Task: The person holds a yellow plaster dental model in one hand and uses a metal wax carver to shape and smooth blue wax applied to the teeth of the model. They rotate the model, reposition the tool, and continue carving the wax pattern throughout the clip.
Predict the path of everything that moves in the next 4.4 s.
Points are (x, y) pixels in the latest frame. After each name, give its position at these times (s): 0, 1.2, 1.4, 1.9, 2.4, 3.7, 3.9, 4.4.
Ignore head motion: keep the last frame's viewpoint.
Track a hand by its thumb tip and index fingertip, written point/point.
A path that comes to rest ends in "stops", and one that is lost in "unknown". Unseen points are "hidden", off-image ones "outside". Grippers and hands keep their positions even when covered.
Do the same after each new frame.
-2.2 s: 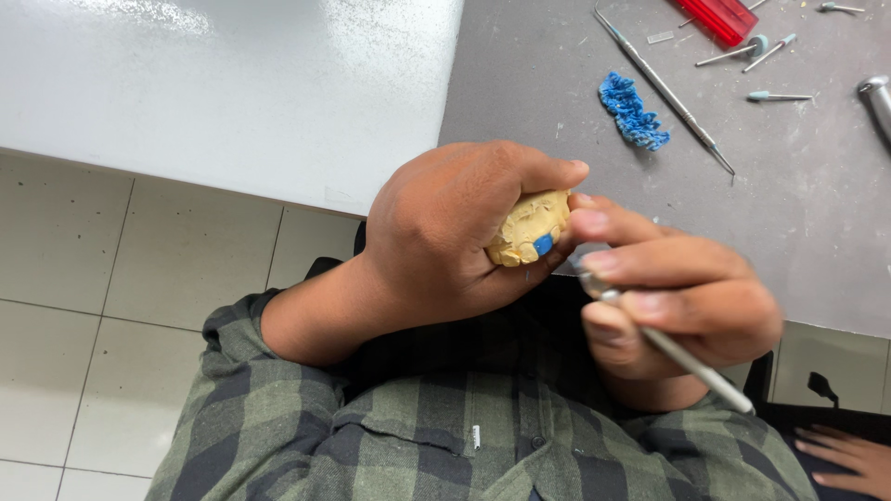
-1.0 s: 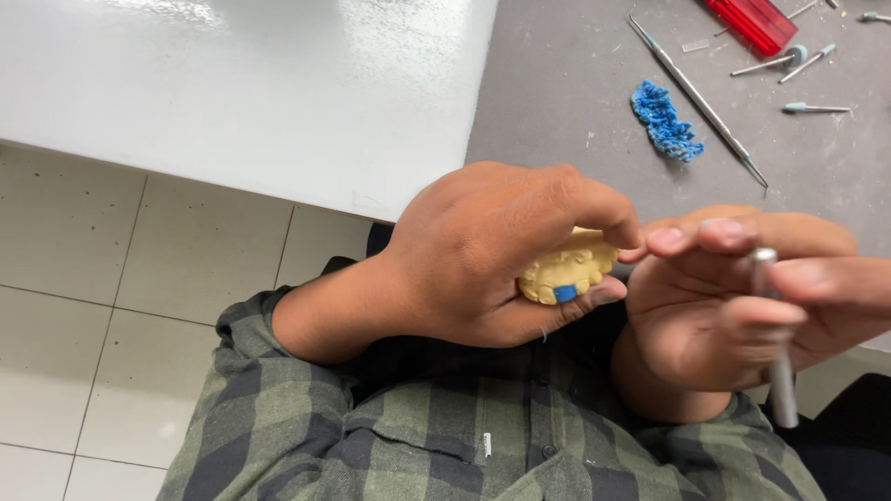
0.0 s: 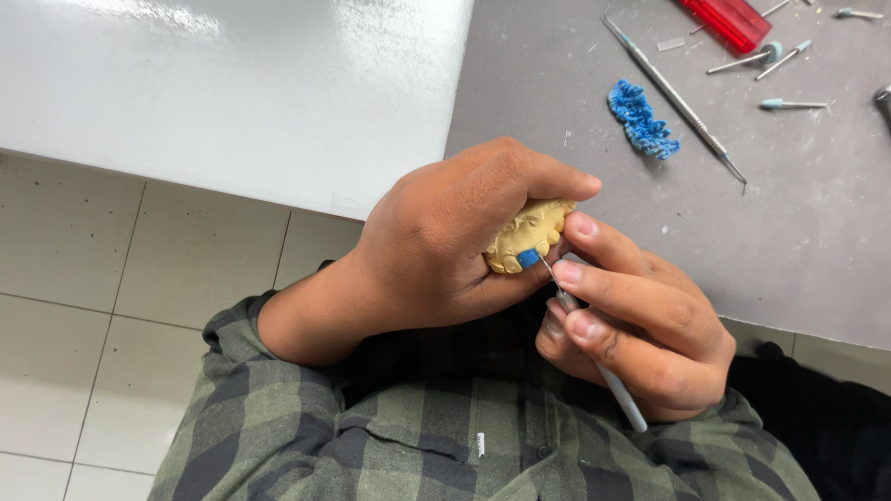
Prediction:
yellow plaster dental model with blue wax tooth: (528, 237) (531, 216) (529, 219) (527, 222) (528, 219) (527, 221) (527, 220) (527, 232)
metal wax carving knife: (592, 342) (599, 346) (604, 343) (596, 343) (592, 344) (578, 338) (573, 334) (590, 337)
left hand: (575, 253)/(579, 190) (574, 232)/(589, 177) (567, 231)/(582, 177) (564, 230)/(576, 178) (557, 227)/(574, 178) (560, 218)/(567, 175) (562, 218)/(564, 174) (571, 225)/(566, 179)
right hand: (539, 297)/(580, 316) (551, 300)/(586, 299) (549, 297)/(589, 296) (541, 299)/(578, 296) (537, 300)/(569, 295) (532, 283)/(565, 297) (533, 276)/(565, 299) (539, 287)/(575, 301)

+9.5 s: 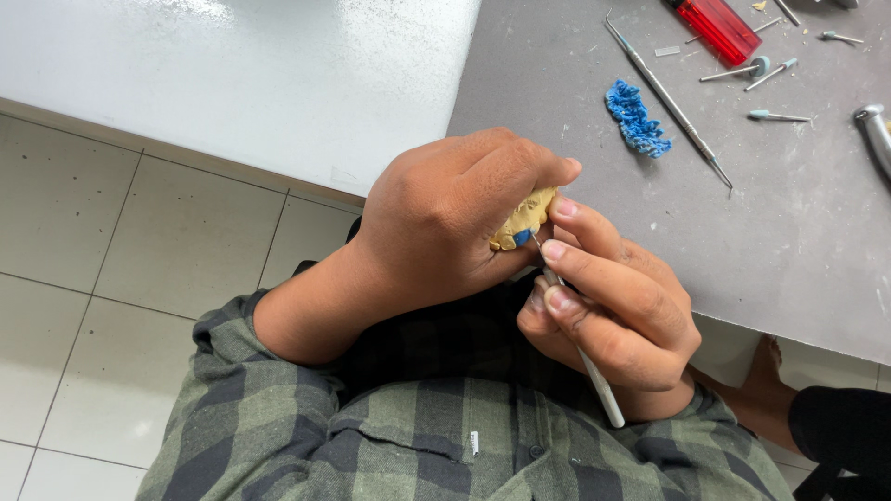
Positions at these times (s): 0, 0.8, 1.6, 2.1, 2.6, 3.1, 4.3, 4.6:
yellow plaster dental model with blue wax tooth: (522, 220) (507, 198) (509, 203) (528, 221) (565, 171) (529, 193) (526, 163) (560, 195)
metal wax carving knife: (576, 330) (680, 279) (735, 248) (769, 337) (767, 275) (818, 276) (788, 191) (855, 213)
left hand: (568, 218)/(564, 170) (551, 201)/(557, 151) (549, 224)/(573, 160) (568, 280)/(549, 177) (620, 248)/(560, 134) (576, 262)/(540, 159) (566, 216)/(542, 126) (592, 264)/(581, 156)
right hand: (526, 281)/(566, 294) (641, 214)/(673, 192) (715, 144)/(738, 155) (809, 299)/(773, 233) (750, 223)/(810, 208) (749, 204)/(794, 182) (724, 164)/(723, 147) (798, 173)/(800, 157)

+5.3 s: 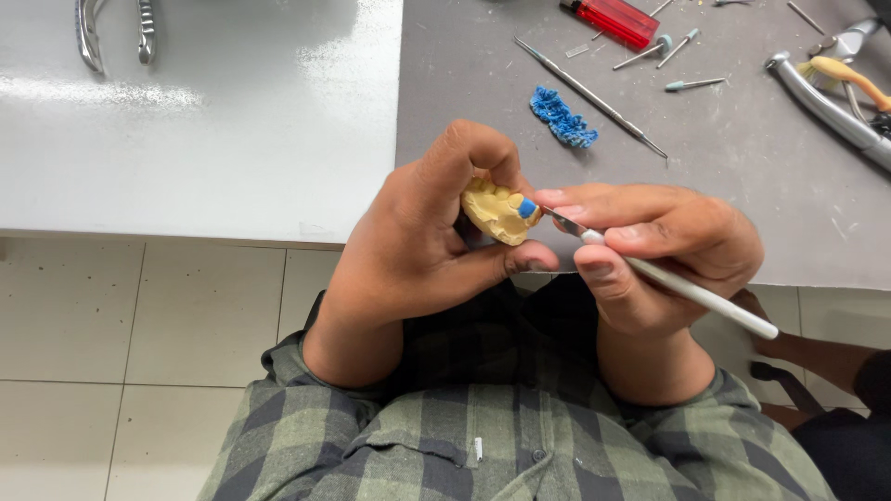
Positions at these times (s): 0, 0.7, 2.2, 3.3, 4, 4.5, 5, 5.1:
yellow plaster dental model with blue wax tooth: (498, 209) (501, 224) (502, 228) (502, 228) (504, 226) (510, 205) (514, 213) (516, 214)
metal wax carving knife: (657, 273) (654, 287) (646, 292) (644, 295) (653, 289) (659, 273) (662, 281) (664, 284)
left hand: (554, 266)/(501, 184) (552, 282)/(505, 185) (553, 286)/(516, 196) (556, 286)/(520, 195) (555, 285)/(512, 194) (551, 270)/(534, 169) (557, 266)/(527, 187) (561, 259)/(530, 188)
right hand: (592, 245)/(616, 230) (581, 257)/(611, 243) (564, 262)/(598, 249) (563, 261)/(597, 253) (582, 258)/(615, 246) (603, 258)/(629, 229) (594, 252)/(625, 238) (591, 247)/(625, 238)

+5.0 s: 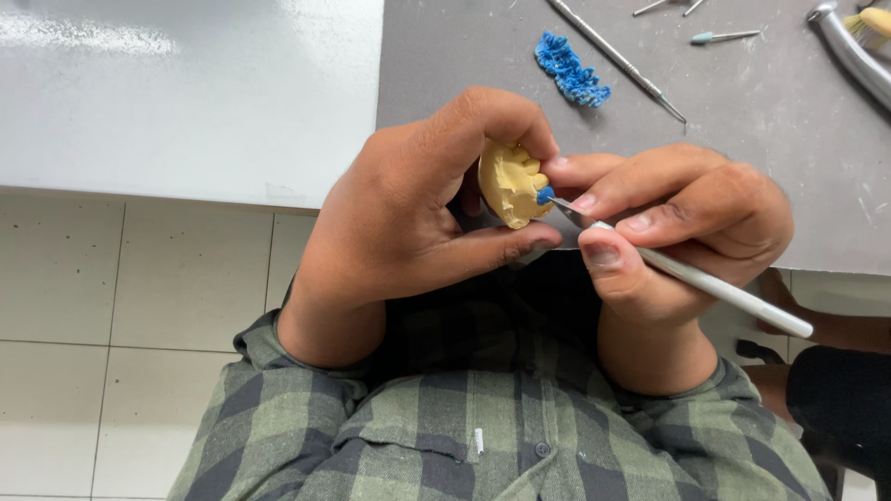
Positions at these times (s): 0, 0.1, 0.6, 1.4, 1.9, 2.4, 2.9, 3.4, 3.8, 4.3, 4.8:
left hand: (559, 245)/(530, 152) (565, 237)/(534, 153) (582, 220)/(544, 150) (582, 217)/(546, 154) (578, 219)/(544, 154) (575, 222)/(545, 153) (569, 234)/(550, 132) (538, 256)/(551, 100) (547, 261)/(552, 114) stops
right hand: (603, 230)/(639, 214) (598, 223)/(639, 214) (609, 203)/(648, 198) (606, 201)/(644, 207) (601, 200)/(640, 218) (601, 202)/(635, 215) (600, 206)/(634, 216) (595, 221)/(626, 223) (590, 222)/(621, 224) stops

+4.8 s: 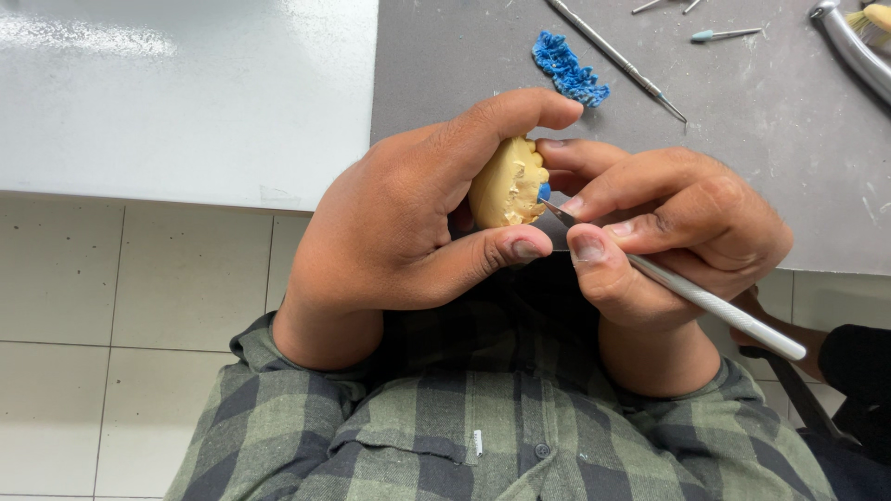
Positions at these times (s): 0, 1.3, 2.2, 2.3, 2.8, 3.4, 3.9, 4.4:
metal wax carving knife: (671, 278) (657, 269) stops
left hand: (540, 260)/(547, 118) (550, 265)/(493, 149) (554, 257)/(492, 152) (556, 256)/(490, 155) (558, 250)/(493, 150) (563, 254)/(497, 152) (560, 238)/(494, 153) (561, 231)/(492, 147)

